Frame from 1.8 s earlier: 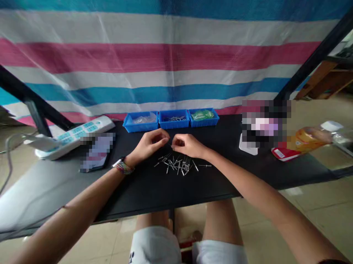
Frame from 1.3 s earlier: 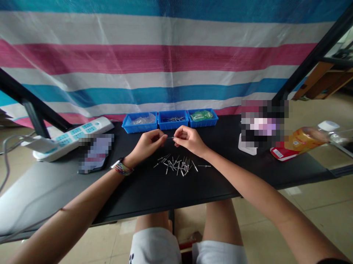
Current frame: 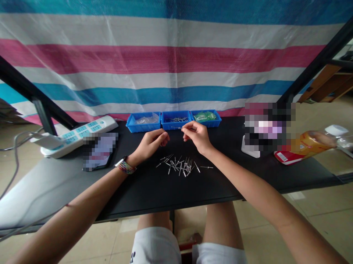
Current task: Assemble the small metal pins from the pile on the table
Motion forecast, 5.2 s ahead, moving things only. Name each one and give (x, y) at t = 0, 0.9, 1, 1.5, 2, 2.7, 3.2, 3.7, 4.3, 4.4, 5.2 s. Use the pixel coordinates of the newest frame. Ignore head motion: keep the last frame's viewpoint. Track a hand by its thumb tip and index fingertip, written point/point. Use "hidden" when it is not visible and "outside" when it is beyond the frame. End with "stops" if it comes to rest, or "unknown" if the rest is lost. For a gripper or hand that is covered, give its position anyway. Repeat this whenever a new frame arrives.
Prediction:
small metal pin: hidden (177, 161) (176, 162) (176, 161) (182, 146) (175, 138) (174, 136) (175, 137) (179, 118) hidden hidden
right hand: (182, 129)/(183, 129) (182, 160)/(178, 161) (181, 160)/(178, 162) (182, 160)/(177, 164) (180, 144)/(177, 144) (177, 139)/(179, 136) (177, 136)/(179, 138) (178, 139)/(181, 138) (185, 125)/(186, 120) (185, 126)/(185, 118) (169, 157)/(161, 161)

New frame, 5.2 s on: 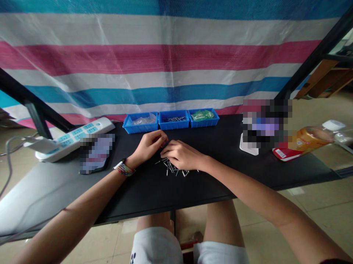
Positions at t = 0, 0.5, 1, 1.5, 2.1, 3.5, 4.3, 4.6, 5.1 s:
small metal pin: (163, 156) (170, 150) (169, 148) (168, 141) (170, 135) (172, 134) (172, 135) (178, 122) hidden
left hand: (167, 137)/(165, 143) (168, 137)/(165, 144) (168, 137)/(166, 144) (169, 139)/(166, 144) (168, 136)/(166, 136) (169, 138)/(167, 135) (169, 137)/(164, 142) stops
right hand: (168, 157)/(160, 161) (172, 150)/(169, 152) (176, 143)/(168, 151) (174, 143)/(167, 142) (175, 141)/(169, 135) (174, 133)/(177, 135) (174, 137)/(178, 135) (180, 124)/(181, 122) (173, 147)/(172, 146)

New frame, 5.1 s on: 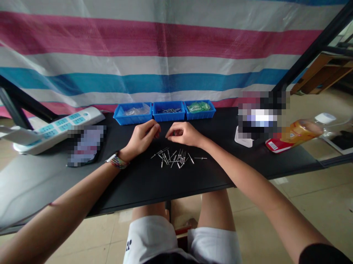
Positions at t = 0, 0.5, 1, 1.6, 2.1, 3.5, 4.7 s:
small metal pin: (154, 155) (153, 155) (160, 151) (167, 131) (164, 130) (165, 128) hidden
left hand: (160, 125)/(158, 133) (158, 125)/(158, 132) (160, 125)/(159, 133) (165, 133)/(164, 132) (162, 126)/(157, 132) (163, 129)/(160, 132) (158, 123)/(157, 129)
right hand: (168, 139)/(167, 138) (161, 149)/(157, 151) (165, 147)/(161, 150) (166, 130)/(168, 127) (166, 129)/(171, 127) (167, 126)/(171, 129) (236, 136)/(273, 124)

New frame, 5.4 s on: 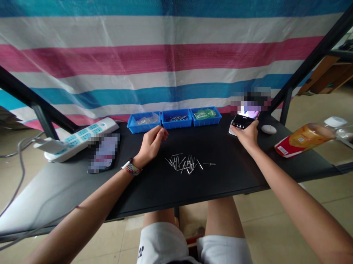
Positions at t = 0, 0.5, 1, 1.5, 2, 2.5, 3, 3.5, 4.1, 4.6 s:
smartphone on white stand: (248, 114) (240, 110) stops
small metal pin: (178, 154) (178, 154) (179, 154) (178, 143) (179, 140) (178, 139) (178, 138) (179, 137) (182, 120) hidden
left hand: (165, 129)/(167, 137) (173, 139)/(171, 143) (177, 155)/(178, 153) (175, 144)/(177, 144) (176, 143)/(176, 142) (178, 141)/(174, 143) (175, 139)/(173, 141) (175, 138)/(173, 144) (171, 135)/(172, 141) (171, 134)/(172, 140)
right hand: (232, 128)/(248, 121) (227, 125)/(240, 118) (208, 129)/(207, 119) (180, 144)/(180, 143) (178, 141)/(181, 138) (178, 144)/(180, 141) (182, 135)/(183, 134) (182, 138)/(185, 137) (185, 123)/(183, 123) (169, 166)/(167, 165)

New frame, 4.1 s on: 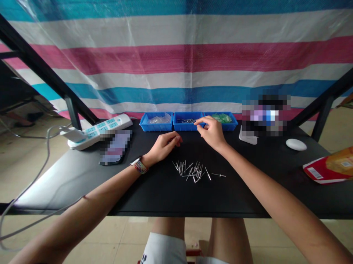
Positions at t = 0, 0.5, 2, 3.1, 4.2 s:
small metal pin: (175, 165) (173, 166) (185, 137) hidden hidden
left hand: (180, 137)/(181, 143) (181, 137)/(180, 143) (183, 138)/(180, 140) (181, 137)/(181, 141) (185, 143)/(183, 143)
right hand: (196, 126)/(194, 126) (175, 170)/(173, 168) (188, 135)/(190, 139) (192, 149)/(189, 148) (191, 141)/(191, 138)

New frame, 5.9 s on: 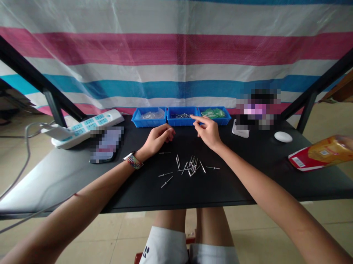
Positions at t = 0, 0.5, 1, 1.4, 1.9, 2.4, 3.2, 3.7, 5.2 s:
small metal pin: (165, 153) (164, 152) (185, 137) (185, 136) (179, 135) (179, 135) (180, 133) (187, 116) hidden
left hand: (174, 129)/(174, 135) (172, 128)/(173, 134) (172, 128)/(173, 135) (174, 130)/(174, 135) (179, 136)/(177, 134) (177, 132)/(172, 139) (177, 133)/(173, 139) (175, 129)/(175, 136) (178, 136)/(177, 137)
right hand: (194, 123)/(190, 119) (167, 162)/(163, 159) (192, 136)/(181, 139) (187, 136)/(184, 137) (182, 136)/(181, 133) (182, 137)/(185, 133) (182, 134)/(185, 132) (191, 122)/(191, 117) (185, 138)/(184, 136)

